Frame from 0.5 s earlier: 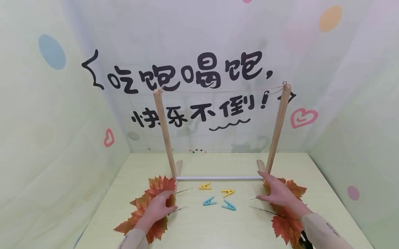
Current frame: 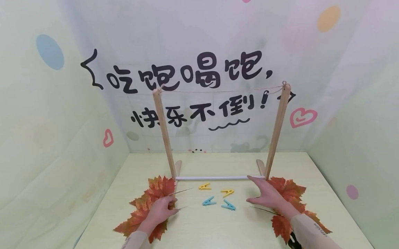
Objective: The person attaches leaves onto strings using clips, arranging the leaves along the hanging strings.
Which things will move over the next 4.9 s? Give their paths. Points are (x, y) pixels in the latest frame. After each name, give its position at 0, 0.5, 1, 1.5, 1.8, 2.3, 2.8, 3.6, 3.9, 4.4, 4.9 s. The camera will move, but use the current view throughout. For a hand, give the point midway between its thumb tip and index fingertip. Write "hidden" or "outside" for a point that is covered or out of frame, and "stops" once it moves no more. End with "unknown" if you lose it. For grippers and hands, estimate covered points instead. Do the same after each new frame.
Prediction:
orange maple leaf: (142, 221) (142, 221) (142, 221) (141, 221) (140, 221) (141, 215) (142, 207) (144, 197) (148, 190) (155, 181) (164, 174)
blue clothespin: (229, 205) (229, 205) (229, 205) (229, 205) (228, 205) (228, 204) (226, 204) (227, 200) (226, 193) (226, 181) (227, 170)
left hand: (172, 205) (173, 207) (171, 209) (172, 209) (171, 207) (169, 200) (169, 195) (171, 188) (173, 182) (175, 170) (179, 161)
right hand: (240, 187) (232, 189) (227, 193) (222, 196) (219, 200) (217, 203) (216, 203) (215, 199) (214, 192) (216, 181) (217, 170)

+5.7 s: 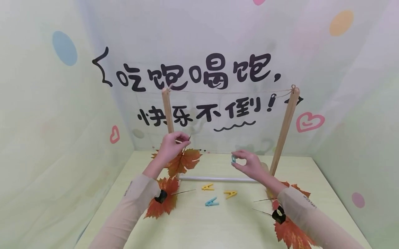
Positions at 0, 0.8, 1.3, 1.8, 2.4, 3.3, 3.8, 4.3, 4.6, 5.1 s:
orange maple leaf: (181, 159) (184, 145) (186, 136) (189, 133) stops
blue clothespin: (234, 159) (234, 155) (232, 154) (231, 149) (221, 127) (207, 98) (201, 91) (196, 88) stops
left hand: (184, 141) (182, 120) (183, 108) (181, 102) stops
right hand: (224, 158) (227, 155) (226, 154) (226, 147) (217, 126) (205, 96) (198, 88) (195, 85) stops

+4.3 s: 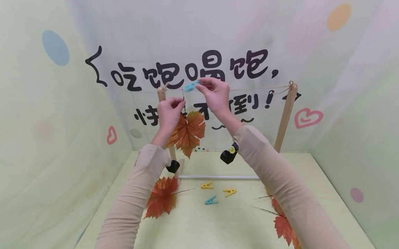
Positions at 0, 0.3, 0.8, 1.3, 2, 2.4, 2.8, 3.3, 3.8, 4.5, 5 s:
left hand: (178, 100) (178, 101) (178, 100) (178, 100) (178, 100) (178, 101) (178, 101) (176, 103) (174, 109) (175, 132) (176, 150)
right hand: (191, 83) (191, 82) (188, 83) (186, 83) (186, 83) (188, 83) (193, 84) (197, 88) (203, 97) (218, 127) (226, 143)

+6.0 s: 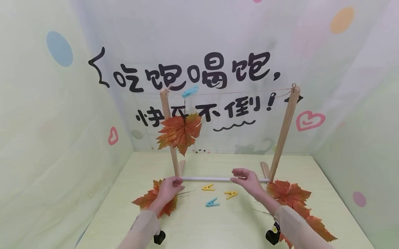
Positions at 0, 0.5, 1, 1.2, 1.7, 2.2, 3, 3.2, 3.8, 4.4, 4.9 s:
orange maple leaf: (159, 198) (159, 198) (158, 196) (158, 195) (158, 198) (164, 198) (163, 202) (162, 203) (164, 206) (176, 197) (186, 192)
yellow clothespin: (231, 194) (231, 194) (231, 194) (231, 194) (231, 194) (231, 194) (230, 193) (229, 194) (227, 196) (231, 186) (231, 176)
left hand: (178, 183) (179, 190) (180, 192) (180, 192) (179, 187) (179, 180) (178, 182) (177, 183) (178, 183) (181, 177) (187, 169)
right hand: (225, 174) (225, 180) (223, 183) (223, 184) (222, 185) (219, 189) (219, 193) (220, 195) (217, 198) (221, 186) (222, 176)

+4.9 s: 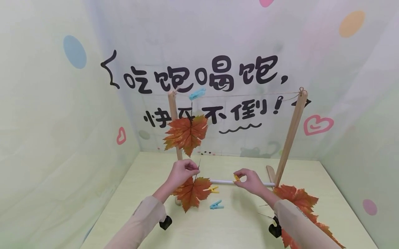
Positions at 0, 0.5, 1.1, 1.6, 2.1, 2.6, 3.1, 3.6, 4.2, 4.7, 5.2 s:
orange maple leaf: (192, 191) (197, 188) (201, 180) (206, 170) (211, 159) (214, 148) (215, 141) (217, 137) stops
yellow clothespin: (236, 178) (238, 167) (239, 156) (239, 148) (241, 142) (241, 136) (242, 134) (243, 131) (237, 120) (233, 97) (230, 91)
left hand: (192, 170) (196, 164) (201, 158) (205, 147) (210, 135) (212, 122) (212, 112) (212, 109) stops
right hand: (227, 178) (229, 167) (231, 155) (232, 147) (235, 141) (236, 134) (236, 133) (238, 131) (233, 117) (230, 96) (228, 89)

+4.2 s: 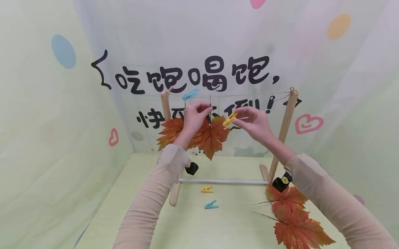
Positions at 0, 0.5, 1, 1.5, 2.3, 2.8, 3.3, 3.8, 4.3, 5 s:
yellow clothespin: (230, 120) (226, 97) (223, 92) (221, 91) (217, 93) stops
left hand: (205, 107) (206, 107) (207, 107) (207, 107) (207, 106) (206, 106) (206, 107) (203, 111) (204, 116) (212, 131)
right hand: (226, 117) (222, 97) (221, 89) (219, 87) (214, 89) (213, 89) (218, 88) (222, 91) (227, 98) (237, 118)

